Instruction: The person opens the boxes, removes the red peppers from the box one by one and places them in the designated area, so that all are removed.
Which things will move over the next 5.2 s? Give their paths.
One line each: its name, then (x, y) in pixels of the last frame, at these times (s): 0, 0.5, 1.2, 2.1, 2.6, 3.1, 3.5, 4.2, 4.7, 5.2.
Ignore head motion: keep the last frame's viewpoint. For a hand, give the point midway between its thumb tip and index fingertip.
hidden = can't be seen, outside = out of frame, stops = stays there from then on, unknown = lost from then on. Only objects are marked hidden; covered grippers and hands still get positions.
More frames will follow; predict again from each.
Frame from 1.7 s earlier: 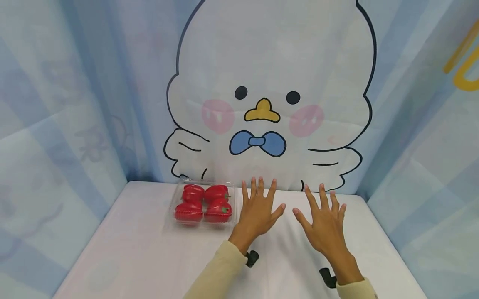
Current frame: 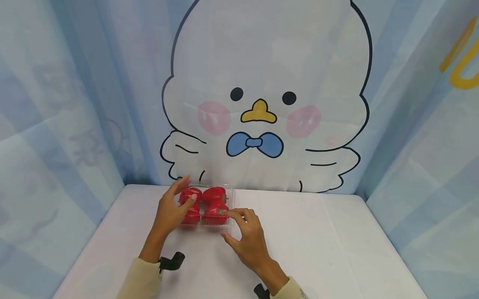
clear plastic box lid: (201, 203) (201, 203) (201, 203) (202, 203) (202, 201) (203, 197) (203, 194) (204, 187) (205, 182) (206, 175)
left hand: (195, 185) (174, 189) (171, 198) (170, 200) (171, 201) (175, 203) stops
right hand: (224, 221) (208, 227) (204, 223) (205, 221) (205, 220) (207, 215) (209, 209) (215, 197) (214, 190) (225, 176)

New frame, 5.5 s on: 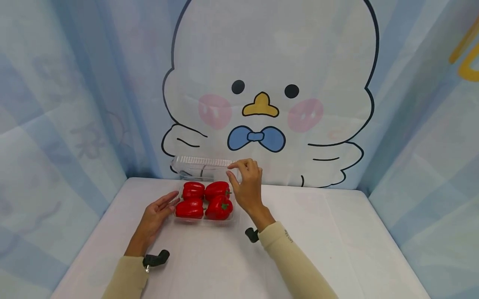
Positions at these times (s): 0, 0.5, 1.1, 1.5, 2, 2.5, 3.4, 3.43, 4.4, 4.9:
clear plastic box lid: (207, 166) (207, 162) (208, 158) (209, 155) stops
red bell pepper: (219, 208) (219, 208) (219, 208) (219, 208) (219, 208) (219, 208) (216, 205) (216, 205) (220, 200) (229, 195)
right hand: (229, 169) (233, 166) (236, 167) (237, 169) (228, 184) (218, 200) (218, 204) (218, 204) (221, 197) (232, 193)

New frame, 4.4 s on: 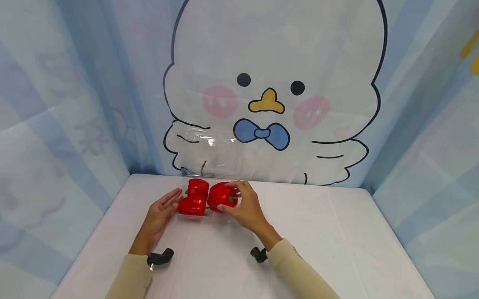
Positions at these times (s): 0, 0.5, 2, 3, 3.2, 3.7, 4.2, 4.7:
red bell pepper: (223, 199) (232, 194) (264, 189) stops
right hand: (224, 195) (235, 191) (270, 188) (272, 189) (272, 188) (268, 181) (253, 180) (236, 183)

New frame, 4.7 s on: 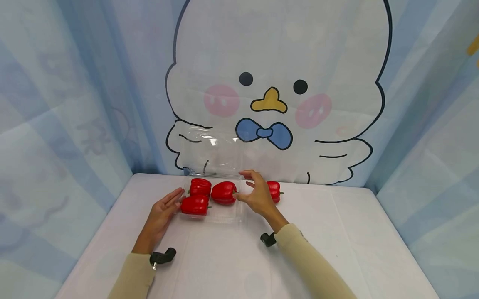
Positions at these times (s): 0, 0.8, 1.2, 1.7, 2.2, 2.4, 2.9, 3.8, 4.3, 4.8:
red bell pepper: (224, 193) (224, 193) (224, 193) (223, 192) (223, 190) (224, 190) (225, 187) (241, 188) (259, 193) (266, 203)
right hand: (238, 183) (226, 188) (224, 189) (224, 190) (224, 189) (225, 188) (226, 186) (243, 187) (261, 192) (269, 201)

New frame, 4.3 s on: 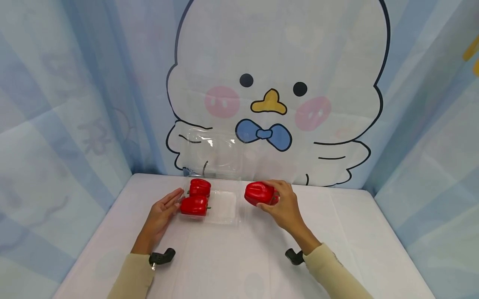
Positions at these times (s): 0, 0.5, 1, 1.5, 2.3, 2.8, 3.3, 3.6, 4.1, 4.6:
red bell pepper: (259, 194) (265, 204) (267, 210) (267, 213) stops
right hand: (261, 192) (268, 201) (270, 209) (269, 211) (268, 209) (255, 201) (233, 196) (223, 196) (210, 196) (204, 199)

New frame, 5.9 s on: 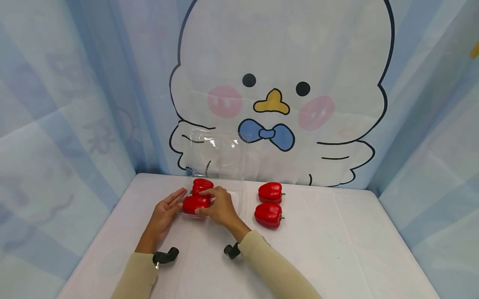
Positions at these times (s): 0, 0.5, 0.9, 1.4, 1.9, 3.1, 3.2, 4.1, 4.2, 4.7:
red bell pepper: (197, 204) (199, 203) (204, 199) (216, 194) (231, 189) (267, 181) (270, 180) (298, 186) (300, 186) (306, 191)
right hand: (200, 200) (203, 198) (208, 194) (220, 190) (236, 185) (271, 178) (274, 177) (303, 182) (305, 182) (311, 186)

